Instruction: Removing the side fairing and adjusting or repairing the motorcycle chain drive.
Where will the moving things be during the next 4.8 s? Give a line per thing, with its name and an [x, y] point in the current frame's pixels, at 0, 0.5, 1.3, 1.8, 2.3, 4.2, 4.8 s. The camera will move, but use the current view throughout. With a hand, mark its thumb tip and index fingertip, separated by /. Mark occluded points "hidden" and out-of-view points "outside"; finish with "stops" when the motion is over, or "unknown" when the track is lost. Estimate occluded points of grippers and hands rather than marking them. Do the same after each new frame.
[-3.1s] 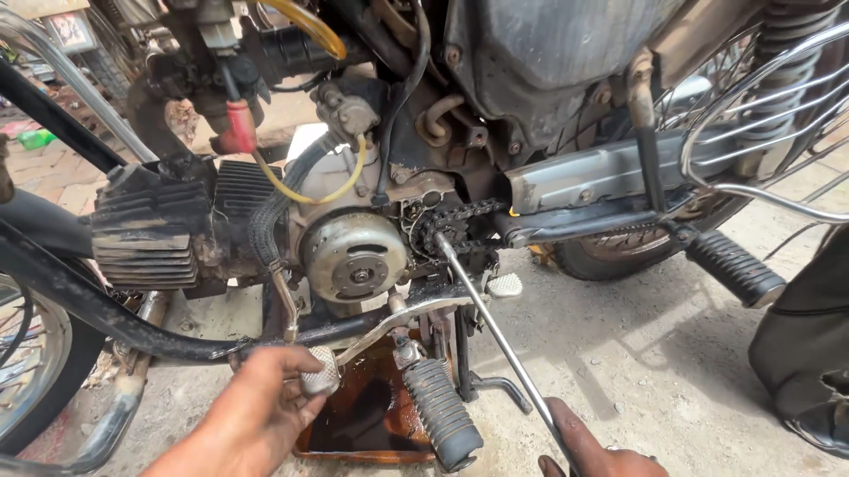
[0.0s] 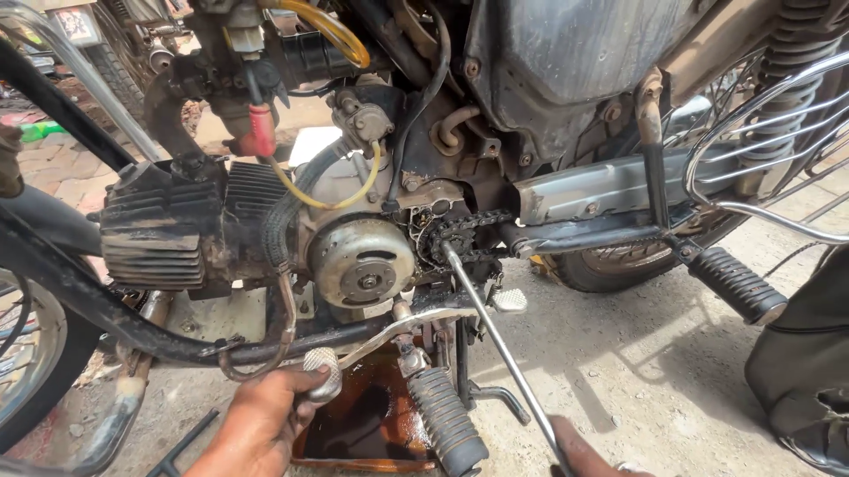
left hand: [317, 373]/[317, 368] [314, 379]/[319, 375] [325, 369]/[337, 374] [328, 363]/[339, 378] [325, 354]/[333, 370] [328, 359]/[336, 371] [328, 361]/[340, 378]

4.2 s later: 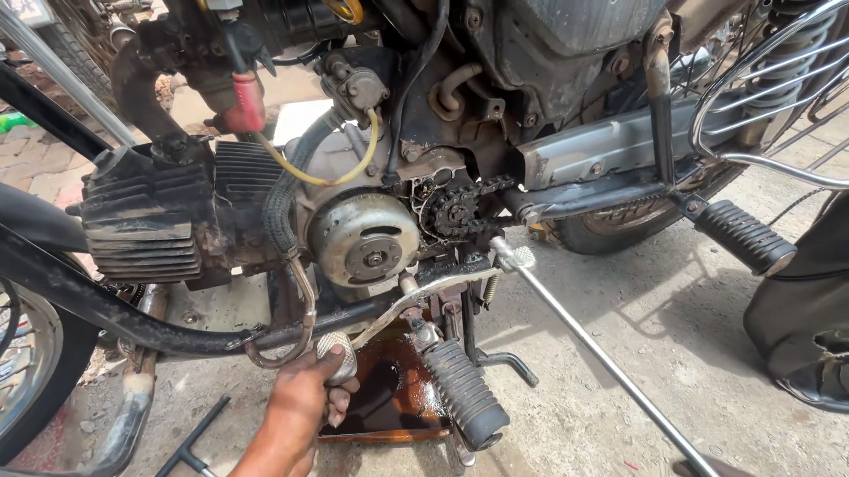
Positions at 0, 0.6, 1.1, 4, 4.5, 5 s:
long T-handle socket wrench: hidden [566, 332] [559, 334] [528, 322] [543, 323] [536, 309]
silver heel-toe gear shift lever: [418, 294] [420, 297] [417, 295] [395, 294] stops
left hand: [337, 347]/[346, 357] [338, 349]/[350, 364] [340, 343]/[347, 353] [602, 436]/[591, 458] [599, 367]/[628, 386] [589, 361]/[574, 328]

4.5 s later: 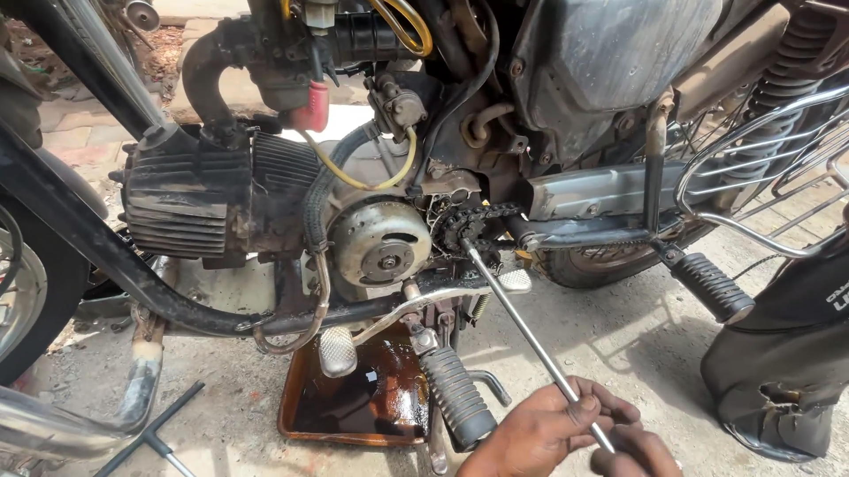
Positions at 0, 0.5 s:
left hand: [591, 389]/[613, 408] [582, 382]/[568, 353]

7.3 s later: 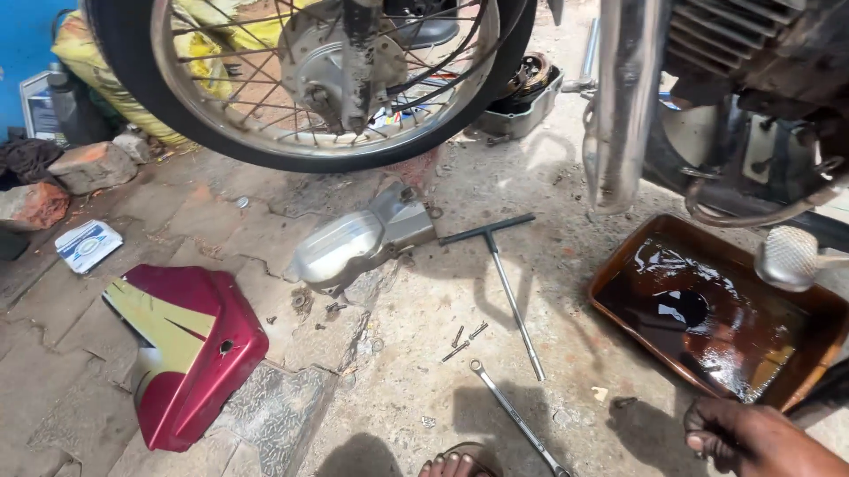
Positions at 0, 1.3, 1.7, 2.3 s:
long T-handle socket wrench: hidden [704, 438] [704, 438] outside

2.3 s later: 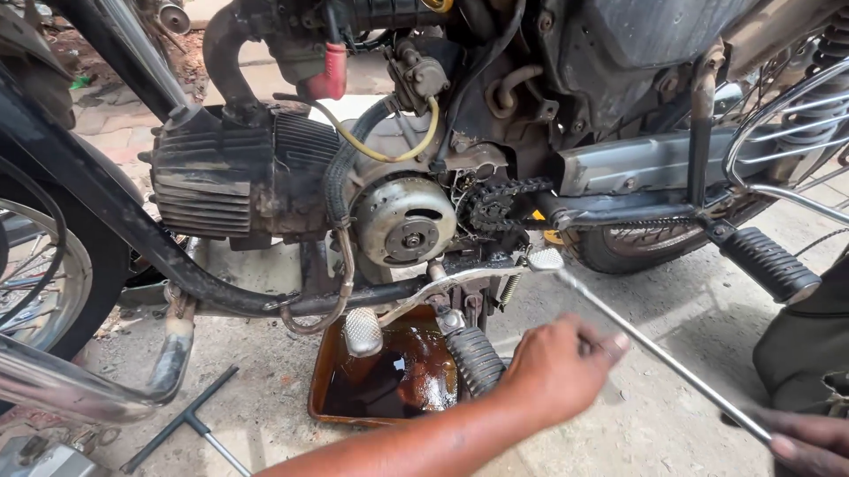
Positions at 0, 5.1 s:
long T-handle socket wrench: [670, 362] [594, 416]
left hand: [630, 358]/[599, 362] [565, 333]/[569, 330]

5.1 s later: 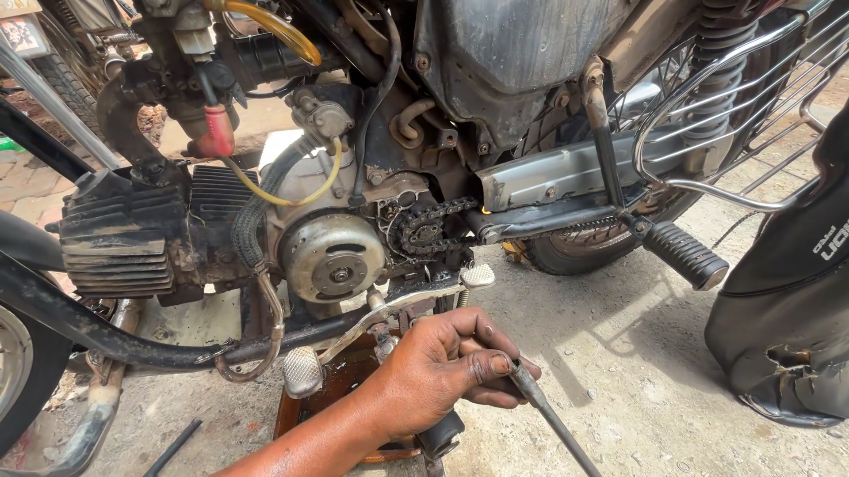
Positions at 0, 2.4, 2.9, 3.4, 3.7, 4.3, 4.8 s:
left hand: [503, 358]/[508, 354] outside outside outside [469, 273]/[468, 256] [465, 271]/[436, 225] [468, 267]/[437, 233]

